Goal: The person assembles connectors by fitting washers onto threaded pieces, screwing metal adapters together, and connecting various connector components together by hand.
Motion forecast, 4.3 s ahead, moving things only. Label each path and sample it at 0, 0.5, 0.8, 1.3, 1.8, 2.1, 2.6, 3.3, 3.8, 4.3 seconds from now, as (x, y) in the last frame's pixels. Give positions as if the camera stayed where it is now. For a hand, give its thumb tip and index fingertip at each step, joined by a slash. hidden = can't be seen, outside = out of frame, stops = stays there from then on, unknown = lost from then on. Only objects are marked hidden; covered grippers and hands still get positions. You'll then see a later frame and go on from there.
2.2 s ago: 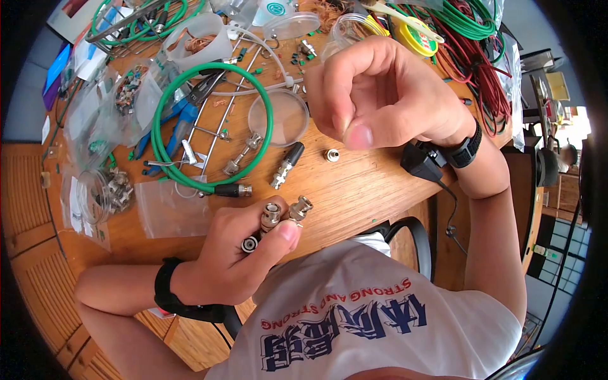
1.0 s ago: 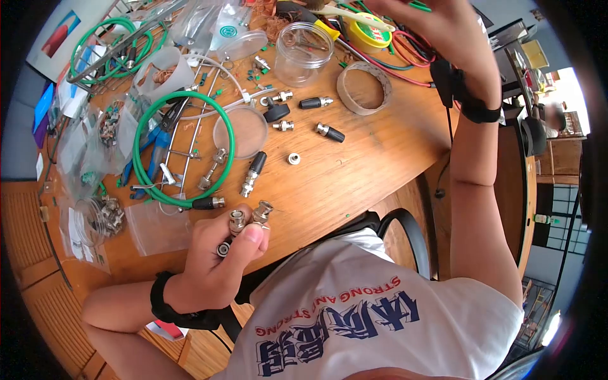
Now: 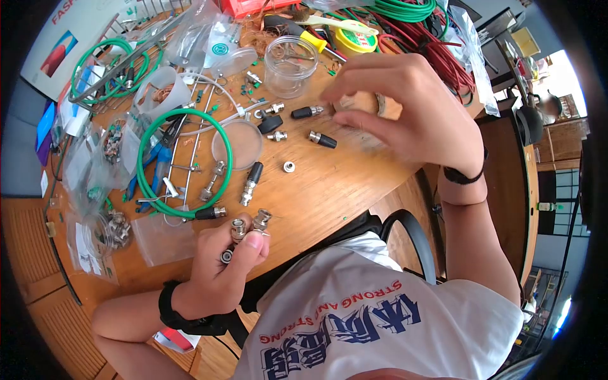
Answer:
left hand: (256, 232)/(256, 255) (255, 231)/(251, 255) (253, 229)/(256, 254) (253, 231)/(251, 254) (256, 232)/(255, 253) (255, 235)/(256, 254) (257, 233)/(256, 255) (258, 236)/(255, 255) (263, 236)/(254, 252) (289, 249)/(294, 235)
right hand: (348, 118)/(337, 100) (341, 62)/(342, 60) (353, 69)/(351, 64) (354, 65)/(351, 54) (441, 225)/(436, 219) unknown

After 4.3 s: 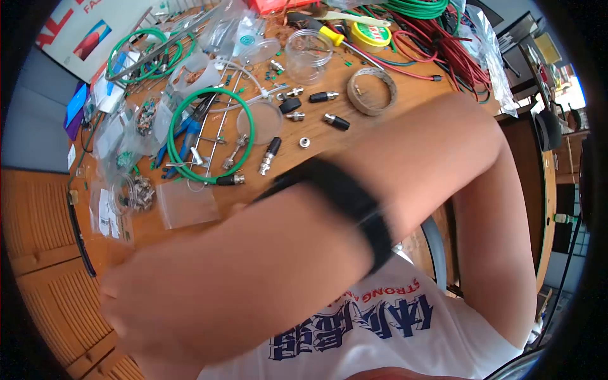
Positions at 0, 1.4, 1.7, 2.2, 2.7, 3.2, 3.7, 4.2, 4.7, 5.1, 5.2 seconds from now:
bunch of black and silver BNC connectors: hidden hidden (281, 236) (285, 229) (273, 217) (262, 206) (266, 211) stops
silver right-angle BNC connector: hidden hidden hidden (309, 214) (298, 203) (287, 191) (292, 197) stops
left hand: (298, 213)/(304, 202) (290, 237)/(298, 222) (299, 236)/(304, 222) (300, 230)/(303, 217) (304, 227)/(290, 228) (284, 204)/(276, 223) (282, 210)/(272, 226) (286, 211)/(276, 222) stops
right hand: (229, 259)/(196, 235) (170, 269)/(138, 251) (167, 276)/(137, 261) (167, 290)/(134, 278) (203, 307)/(168, 292) (307, 215)/(291, 208) (304, 204)/(289, 195) (313, 190)/(299, 179) (328, 178)/(314, 165) (336, 172)/(323, 158) (339, 170)/(326, 156)

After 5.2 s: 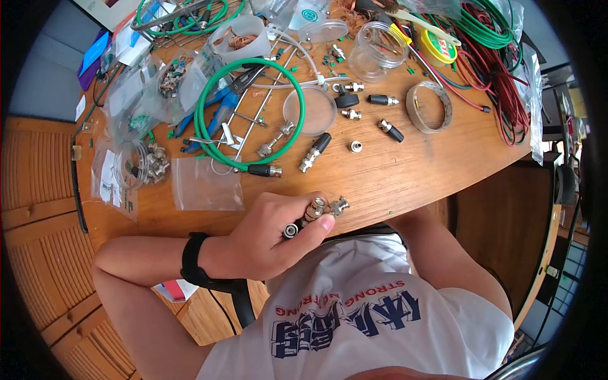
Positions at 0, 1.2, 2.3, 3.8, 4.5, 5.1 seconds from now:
bunch of black and silver BNC connectors: (306, 217) (302, 229) (300, 224) (294, 209) stops
silver right-angle BNC connector: (337, 206) (335, 216) (333, 214) (327, 195) stops
straight silver BNC adapter: (351, 114) (351, 114) (351, 114) (342, 185) (344, 188) (336, 189)
left hand: (331, 222)/(314, 228) (326, 234)/(315, 230) (325, 228)/(312, 232) (314, 207)/(304, 226) (321, 210)/(309, 221) (321, 210)/(318, 216)

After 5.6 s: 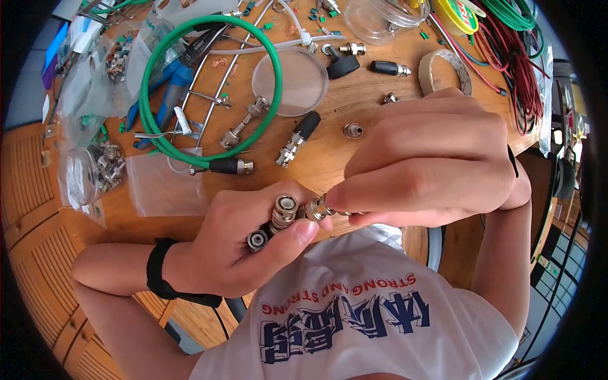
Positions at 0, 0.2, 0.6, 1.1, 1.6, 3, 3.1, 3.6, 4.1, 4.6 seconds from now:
bunch of black and silver BNC connectors: (274, 222) (274, 222) (264, 214) (267, 214) (274, 218) (266, 208) (270, 209) (281, 223) (265, 207) (271, 208)
silver right-angle BNC connector: (316, 209) (320, 206) (314, 197) (316, 195) (310, 198) (301, 186) (305, 188) (322, 211) (312, 196) (315, 195)
straight silver BNC adapter: (337, 207) (340, 204) (349, 197) (335, 206) (333, 211) (337, 194) (346, 186) (334, 205) (332, 191) (338, 193)
left hand: (308, 227)/(316, 216) (305, 228)/(318, 214) (297, 218)/(318, 208) (303, 215)/(308, 230) (308, 223)/(312, 226) (306, 215)/(312, 216) (305, 217)/(304, 221) (314, 233)/(296, 236) (300, 213)/(304, 218) (298, 210)/(289, 224)
right hand: (349, 213)/(347, 184) (357, 198)/(358, 176) (354, 207)/(365, 173) (348, 211)/(362, 186) (346, 215)/(359, 185) (346, 205)/(355, 181) (351, 199)/(360, 172) (346, 204)/(344, 181) (349, 198)/(349, 173) (347, 203)/(354, 183)

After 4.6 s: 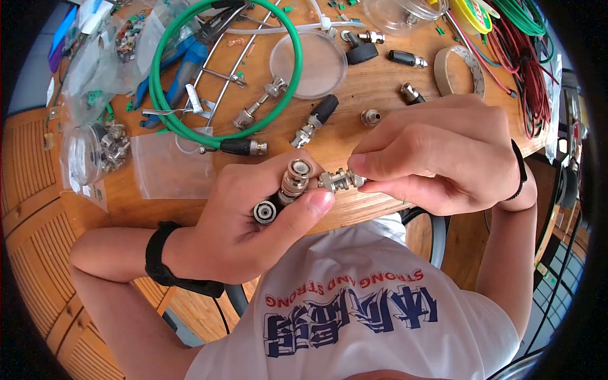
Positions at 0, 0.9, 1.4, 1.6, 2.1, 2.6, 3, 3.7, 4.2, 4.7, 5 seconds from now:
bunch of black and silver BNC connectors: (284, 192) (290, 198) (287, 192) (288, 193) (290, 196) (302, 210) (296, 211) (292, 199) (315, 219) (314, 226) (311, 225)
silver right-angle BNC connector: (332, 180) (334, 184) (332, 180) (333, 182) (334, 187) (345, 202) (343, 206) (345, 206) (348, 227) (349, 234) (345, 233)
straight silver BNC adapter: (356, 178) (356, 180) (366, 175) (371, 164) (384, 66) (394, 79) stops
small round silver connector: (371, 117) (371, 117) (371, 117) (371, 117) (401, 92) (405, 87) stops
left hand: (314, 194)/(302, 210) (327, 199)/(309, 202) (324, 195)/(312, 208) (324, 200)/(312, 209) (325, 203)/(310, 217) (332, 220)/(313, 217) (328, 222)/(300, 224) (337, 235)/(311, 214) (327, 241)/(321, 211) (326, 243)/(309, 232) (322, 244)/(306, 229)
right hand: (366, 189)/(374, 167) (375, 194)/(384, 174) (376, 183)/(384, 158) (377, 171)/(380, 142) (393, 79)/(379, 57) (359, 211)/(355, 171) (359, 214)/(360, 180) (356, 217)/(370, 180) (357, 229)/(383, 206) (357, 236)/(388, 214) (357, 234)/(387, 215)

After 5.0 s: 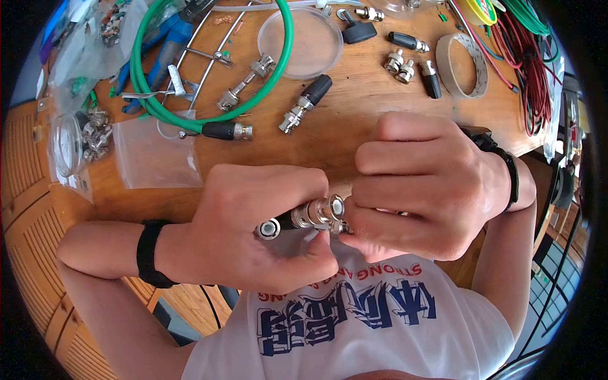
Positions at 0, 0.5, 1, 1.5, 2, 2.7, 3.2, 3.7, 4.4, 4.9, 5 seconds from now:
bunch of black and silver BNC connectors: (300, 217) (296, 199) (297, 198) (294, 177) (294, 178) (287, 169) (292, 176) (290, 182) (293, 178) (295, 184) (299, 183)
silver right-angle BNC connector: (337, 226) (333, 216) (335, 205) (381, 154) (359, 136) (337, 179) (340, 186) (338, 192) (342, 188) stops
left hand: (312, 237)/(295, 221) (315, 239)/(301, 207) (321, 231)/(293, 209) (321, 190)/(312, 179) (323, 198)/(305, 184) (315, 181)/(311, 172) (318, 197)/(311, 178) (322, 196)/(311, 185) (320, 192)/(315, 177) (321, 196)/(310, 189) (321, 193)/(313, 181)
right hand: (351, 228)/(383, 208) (354, 223)/(369, 194) (358, 203)/(362, 179) (379, 172)/(395, 128) (369, 156)/(375, 114) (348, 199)/(356, 154) (445, 318)/(492, 172) (553, 294)/(540, 286) (537, 294)/(526, 290) (514, 356)/(484, 369) (507, 365)/(482, 374)

